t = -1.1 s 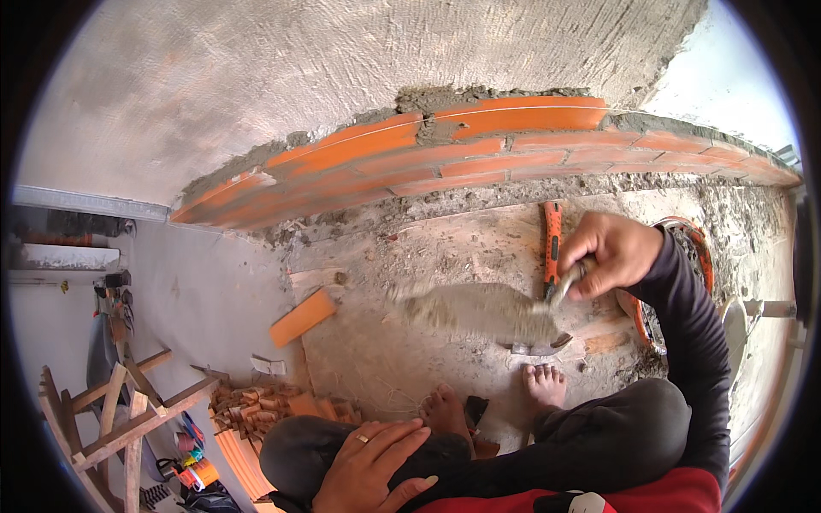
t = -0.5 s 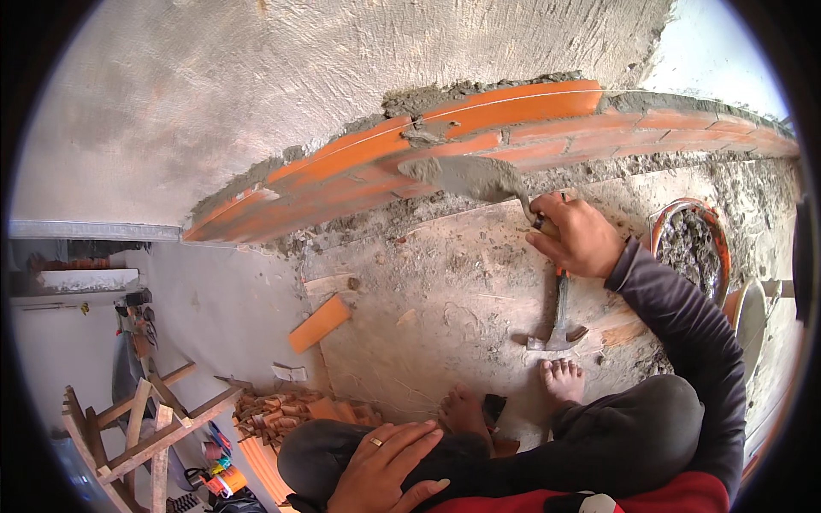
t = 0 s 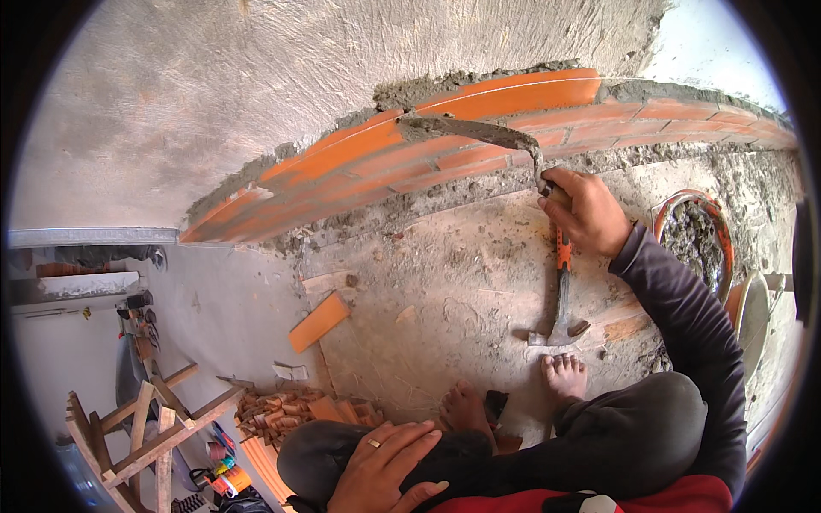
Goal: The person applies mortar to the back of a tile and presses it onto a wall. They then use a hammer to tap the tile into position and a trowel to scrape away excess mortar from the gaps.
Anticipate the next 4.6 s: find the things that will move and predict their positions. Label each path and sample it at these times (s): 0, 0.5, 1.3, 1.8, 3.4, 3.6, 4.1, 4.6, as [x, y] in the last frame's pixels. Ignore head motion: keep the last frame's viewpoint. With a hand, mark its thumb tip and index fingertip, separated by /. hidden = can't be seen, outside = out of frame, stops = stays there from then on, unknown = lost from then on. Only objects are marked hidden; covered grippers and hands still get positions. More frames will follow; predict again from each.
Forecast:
metal masonry trowel: [485, 133] [495, 144] [489, 155] [466, 162] [512, 117] [482, 133] [511, 122] [543, 118]
right hand: [546, 204]/[547, 185] [553, 192]/[565, 185] [558, 205]/[569, 195] [532, 183]/[540, 173] [594, 132]/[610, 123] [567, 144]/[587, 135] [585, 139]/[610, 151] [621, 153]/[637, 166]

